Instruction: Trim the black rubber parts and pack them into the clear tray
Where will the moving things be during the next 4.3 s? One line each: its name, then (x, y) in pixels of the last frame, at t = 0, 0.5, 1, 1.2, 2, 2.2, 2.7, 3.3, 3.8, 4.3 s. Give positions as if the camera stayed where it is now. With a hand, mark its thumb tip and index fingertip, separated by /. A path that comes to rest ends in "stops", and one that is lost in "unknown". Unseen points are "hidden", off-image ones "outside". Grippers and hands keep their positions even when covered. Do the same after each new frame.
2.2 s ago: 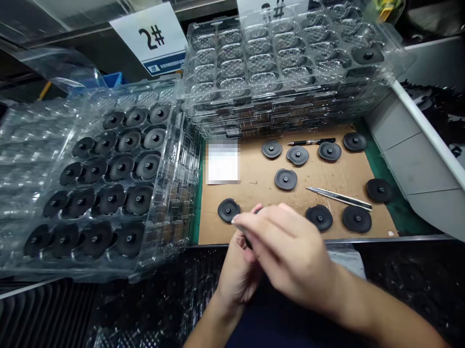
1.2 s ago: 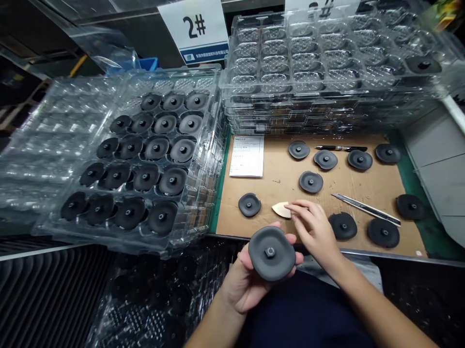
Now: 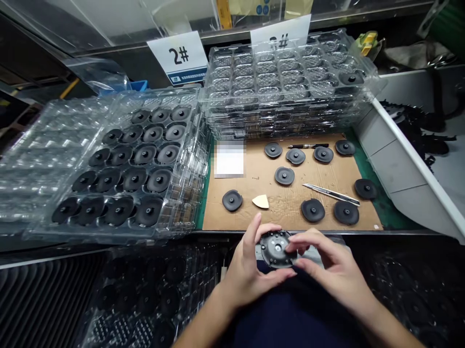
black rubber disc: (232, 200) (232, 200) (232, 200) (232, 200) (255, 238) (241, 227) (254, 219) (257, 227) (268, 238) (260, 234)
cream triangular pad: (261, 201) (261, 201) (261, 201) (261, 201) (261, 201) (256, 204) (241, 207) (246, 202) (263, 209) (241, 208)
left hand: (287, 273)/(259, 215) (182, 300)/(186, 299) outside/(120, 346) outside/(114, 347) (232, 237)/(246, 218) (222, 225)/(234, 211) (246, 215)/(249, 197) (259, 225)/(262, 203) (263, 227)/(273, 218) (257, 219)/(262, 205)
right hand: (296, 261)/(291, 244) (267, 257)/(262, 246) (270, 245)/(265, 238) (251, 235)/(247, 225) (251, 237)/(248, 201) (258, 204)/(253, 196) (258, 212)/(243, 201) (268, 223)/(252, 208) (278, 211)/(260, 209) (266, 202)/(248, 202)

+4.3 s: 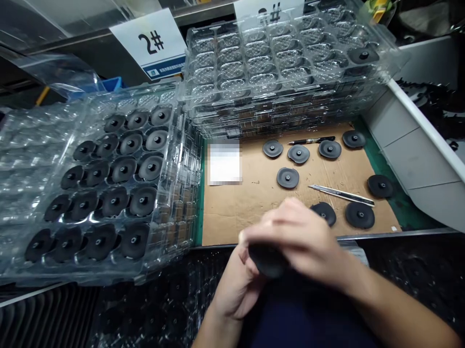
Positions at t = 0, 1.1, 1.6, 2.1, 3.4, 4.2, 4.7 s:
black rubber disc: (267, 255) (249, 249) (266, 253) (267, 266) (247, 255) (245, 256) (238, 252)
cream triangular pad: (243, 237) (248, 275) (270, 237) (250, 248) (214, 238) (215, 261) (216, 279)
left hand: (265, 255)/(268, 225) (241, 279)/(241, 225) (255, 290)/(255, 229) (241, 289)/(262, 239) (221, 270)/(243, 231) (212, 282)/(237, 233) (228, 279)/(230, 232)
right hand: (274, 235)/(251, 236) (251, 273)/(229, 268) (293, 258)/(273, 245) (281, 252)/(256, 254) (243, 239)/(228, 234) (271, 234)/(264, 229) (231, 295)/(208, 286)

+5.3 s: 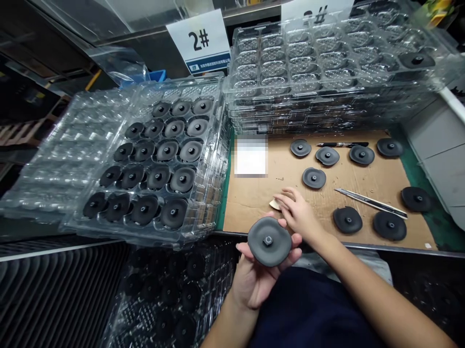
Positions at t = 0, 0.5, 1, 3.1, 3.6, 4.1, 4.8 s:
black rubber disc: (269, 242) (287, 240) (293, 249) (379, 60) stops
black rubber disc: hidden hidden hidden outside (405, 190) (327, 272) (259, 208)
cream triangular pad: (275, 204) (279, 201) (279, 201) (279, 201) (279, 201) (279, 201) (285, 205)
left hand: (243, 240)/(269, 217) (301, 262)/(263, 222) (314, 279)/(272, 212) unknown
right hand: (282, 205)/(274, 198) (310, 230)/(303, 219) (310, 261)/(298, 245) outside (392, 202)/(371, 165) (343, 263)/(304, 258) (288, 209)/(280, 201)

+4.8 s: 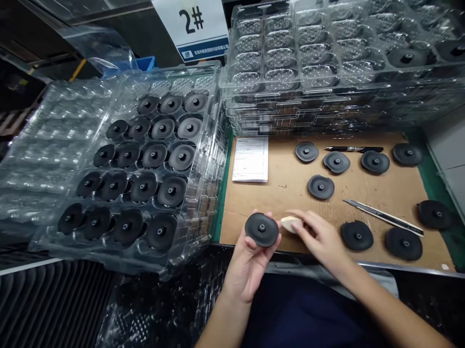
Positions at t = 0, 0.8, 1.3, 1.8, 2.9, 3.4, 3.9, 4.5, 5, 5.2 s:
black rubber disc: (262, 229) (317, 259) (321, 260) (325, 261) (292, 236) (308, 256) (310, 260) (309, 273) (289, 273) (279, 244)
cream triangular pad: (291, 223) (312, 245) (341, 267) (310, 234) (301, 252) (314, 233) (324, 213) (298, 248) (268, 249) (305, 219)
left hand: (253, 234)/(257, 213) (328, 293)/(311, 230) unknown
right hand: (293, 226)/(284, 217) (345, 282)/(323, 262) (358, 276)/(327, 270) (342, 240)/(315, 230) (303, 253)/(284, 247) (341, 255)/(318, 246) (328, 214)/(312, 207) (321, 265)/(294, 256) (306, 255)/(282, 247) (303, 211)/(291, 209)

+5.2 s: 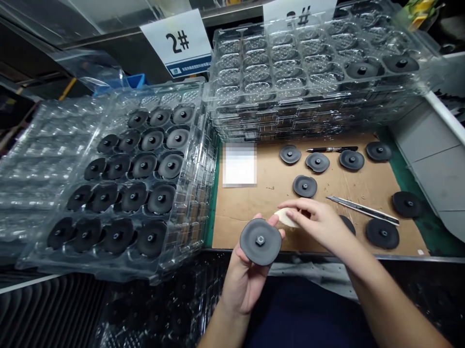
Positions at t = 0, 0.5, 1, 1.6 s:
black rubber disc: (260, 242) (262, 238) (311, 282) (352, 346)
cream triangular pad: (286, 217) (278, 222) (271, 225) (271, 225)
left hand: (243, 249)/(259, 220) (240, 233)/(268, 216) (314, 304)/(283, 251) outside/(298, 243)
right hand: (284, 210)/(274, 209) (301, 236)/(287, 232) (346, 278)/(339, 264) outside/(355, 345)

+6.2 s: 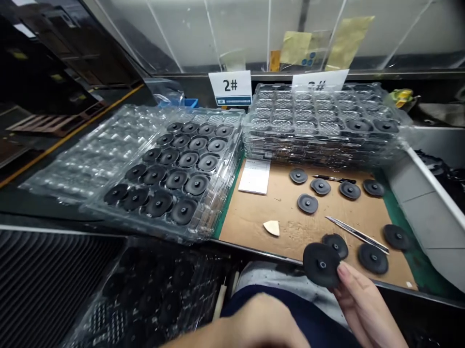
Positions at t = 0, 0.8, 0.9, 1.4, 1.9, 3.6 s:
black rubber disc: (323, 265) (255, 225) (253, 220) (271, 215) (289, 224) (290, 242)
cream triangular pad: (272, 227) (272, 219) (272, 216) (271, 196) (295, 188) (290, 196)
left hand: (290, 319)/(305, 308) (245, 224)/(257, 216) (243, 219)/(253, 210) (269, 218)/(270, 205) (290, 225)/(287, 207) (285, 224)/(293, 216)
right hand: (336, 268)/(329, 275) (276, 226)/(274, 219) (269, 233)/(262, 229) (278, 214)/(266, 202) (301, 222)/(287, 207) (301, 213)/(285, 207)

